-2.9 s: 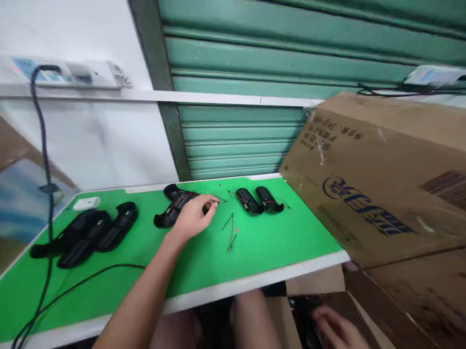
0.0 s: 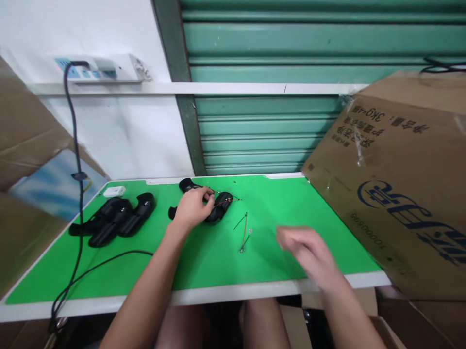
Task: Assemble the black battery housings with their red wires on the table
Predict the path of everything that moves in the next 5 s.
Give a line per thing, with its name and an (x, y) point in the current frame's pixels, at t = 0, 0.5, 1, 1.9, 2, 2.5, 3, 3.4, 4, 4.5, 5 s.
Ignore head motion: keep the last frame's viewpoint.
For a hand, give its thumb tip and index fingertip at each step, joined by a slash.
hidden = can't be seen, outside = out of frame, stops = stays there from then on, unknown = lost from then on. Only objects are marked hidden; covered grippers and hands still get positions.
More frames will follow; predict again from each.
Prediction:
black battery housing with red wire: (220, 207) (220, 207) (221, 195) (230, 201) (229, 200) (229, 202) (229, 202) (230, 201) (233, 201) stops
left hand: (213, 196)/(214, 195) (219, 205)/(215, 204) (219, 191)/(221, 190) (229, 204)/(221, 179) (227, 203)/(220, 177) (230, 205)/(227, 180) (229, 205)/(224, 180) (231, 209)/(226, 180) (230, 200)/(232, 186) (231, 202)/(234, 192) (232, 201)/(235, 192)
right hand: (281, 238)/(302, 256) (231, 201)/(228, 194) (233, 196)/(233, 193) (235, 192)/(232, 190) (232, 196)/(227, 196) (234, 200)/(229, 184) (234, 200)/(225, 193) (233, 204)/(231, 213) (235, 200)/(233, 177) (233, 204)/(234, 182) (233, 206)/(236, 182)

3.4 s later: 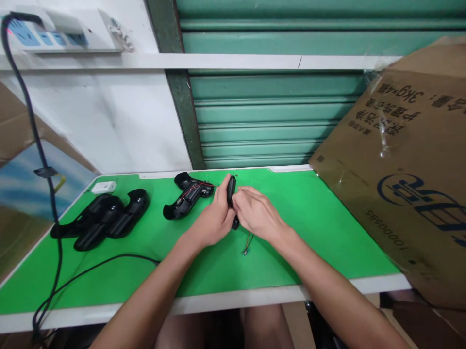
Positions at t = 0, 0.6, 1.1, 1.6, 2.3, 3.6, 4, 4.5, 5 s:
black battery housing with red wire: (232, 200) (237, 201) (237, 202) (237, 203) (278, 196) (288, 199) stops
black battery housing with red wire: (183, 202) (183, 202) (183, 202) hidden hidden (223, 201) (227, 202) stops
left hand: (234, 208)/(228, 175) (232, 198)/(234, 182) (234, 201)/(236, 188) (235, 199)/(238, 189) (203, 194)/(193, 182) (229, 186)/(232, 192) (233, 199)/(234, 189) (233, 204)/(238, 183) (231, 200)/(229, 177)
right hand: (236, 203)/(234, 213) (238, 199)/(235, 172) (236, 203)/(236, 177) (236, 205)/(239, 178) (272, 186)/(268, 179) (240, 193)/(242, 189) (239, 189)/(244, 187) (240, 188)/(235, 179) (238, 198)/(231, 182)

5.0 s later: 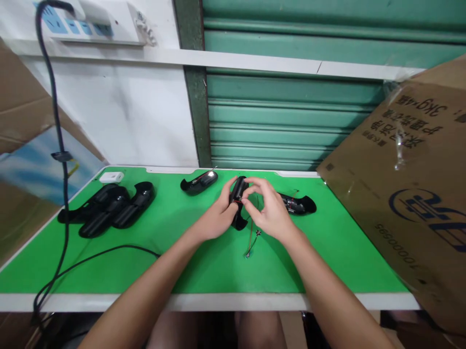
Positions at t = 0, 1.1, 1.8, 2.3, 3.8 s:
left hand: (238, 200)/(237, 177) (237, 202)/(240, 180) (236, 202)/(243, 184) (236, 197)/(240, 179) (235, 199)/(243, 186)
right hand: (245, 198)/(239, 182) (245, 199)/(240, 195) (246, 201)/(239, 200) (245, 196)/(249, 189) (244, 201)/(244, 203)

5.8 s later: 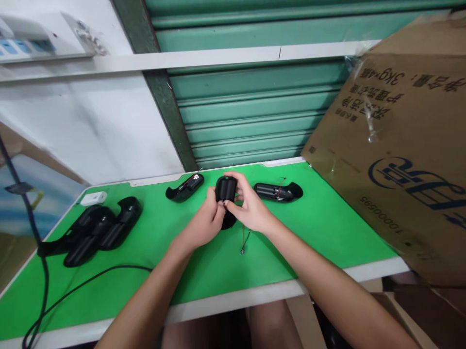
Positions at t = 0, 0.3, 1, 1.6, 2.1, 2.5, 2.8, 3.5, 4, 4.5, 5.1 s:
black battery housing with red wire: (226, 200) (227, 200) (210, 193) (230, 199) (232, 190) (234, 190) (235, 190) stops
black battery housing with red wire: (185, 188) (185, 188) (185, 188) (191, 183) (190, 185) (222, 190) (221, 202) stops
left hand: (224, 201)/(226, 196) (224, 201)/(227, 198) (210, 189)/(210, 179) (198, 183)/(193, 173) (193, 190)/(184, 183) (223, 195)/(219, 183) (226, 192)/(228, 186) (222, 190)/(230, 191) (214, 190)/(224, 196) (217, 191)/(225, 201) (216, 191)/(225, 201)
right hand: (226, 203)/(223, 176) (225, 203)/(223, 176) (257, 178)/(263, 189) (240, 192)/(251, 200) (237, 197)/(233, 192) (228, 189)/(230, 168) (228, 191)/(225, 171) (228, 189)/(224, 188) (225, 196)/(215, 196) (225, 201)/(220, 182) (226, 199)/(224, 186)

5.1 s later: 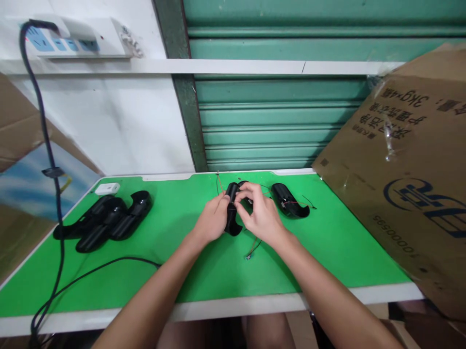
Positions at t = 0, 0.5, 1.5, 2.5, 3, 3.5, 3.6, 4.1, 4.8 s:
black battery housing with red wire: (248, 195) (248, 195) (248, 195) (248, 195) (248, 195) (248, 195) (248, 195) (248, 195) (287, 187)
black battery housing with red wire: (233, 207) (232, 207) (241, 202) (239, 204) (239, 205) (228, 199) (224, 195) (215, 190) (220, 193)
left hand: (229, 194)/(235, 204) (226, 195)/(234, 204) (235, 199)/(240, 184) (237, 203)/(239, 188) (236, 203)/(240, 189) (229, 193)/(229, 180) (224, 190)/(223, 178) (216, 184)/(213, 176) (223, 189)/(219, 181)
right hand: (238, 203)/(238, 190) (237, 203)/(233, 205) (245, 199)/(243, 169) (241, 205)/(238, 173) (239, 205)/(237, 177) (260, 189)/(258, 163) (272, 182)/(269, 166) (271, 216)/(275, 189) (280, 217)/(288, 216)

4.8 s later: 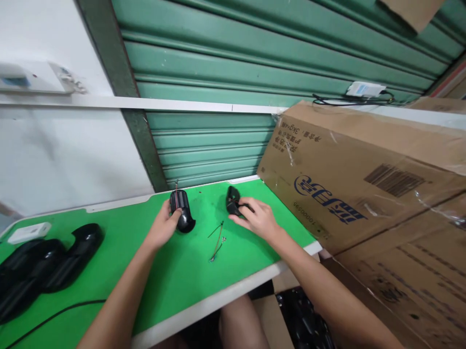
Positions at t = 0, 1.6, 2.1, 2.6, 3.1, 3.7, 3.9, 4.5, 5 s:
black battery housing: (75, 258) (75, 258) (93, 240) (170, 223) (173, 226) (186, 221) (189, 218) (193, 216) (193, 215)
red and black wire leads: (218, 241) (218, 241) (218, 241) (215, 250) (199, 237) (194, 211) stops
left hand: (184, 206)/(180, 200) (189, 320)/(201, 294) (110, 239)/(87, 234) (184, 203)/(179, 212) (182, 208)/(185, 207) (172, 201)/(183, 204) (172, 202)/(180, 198) (183, 207)/(185, 201) (185, 209)/(186, 201)
right hand: (232, 219)/(239, 218) (228, 251)/(219, 262) (214, 201)/(207, 198) (220, 252)/(212, 249) (203, 240)/(202, 241) (195, 214)/(197, 212) (196, 212)/(197, 211) stops

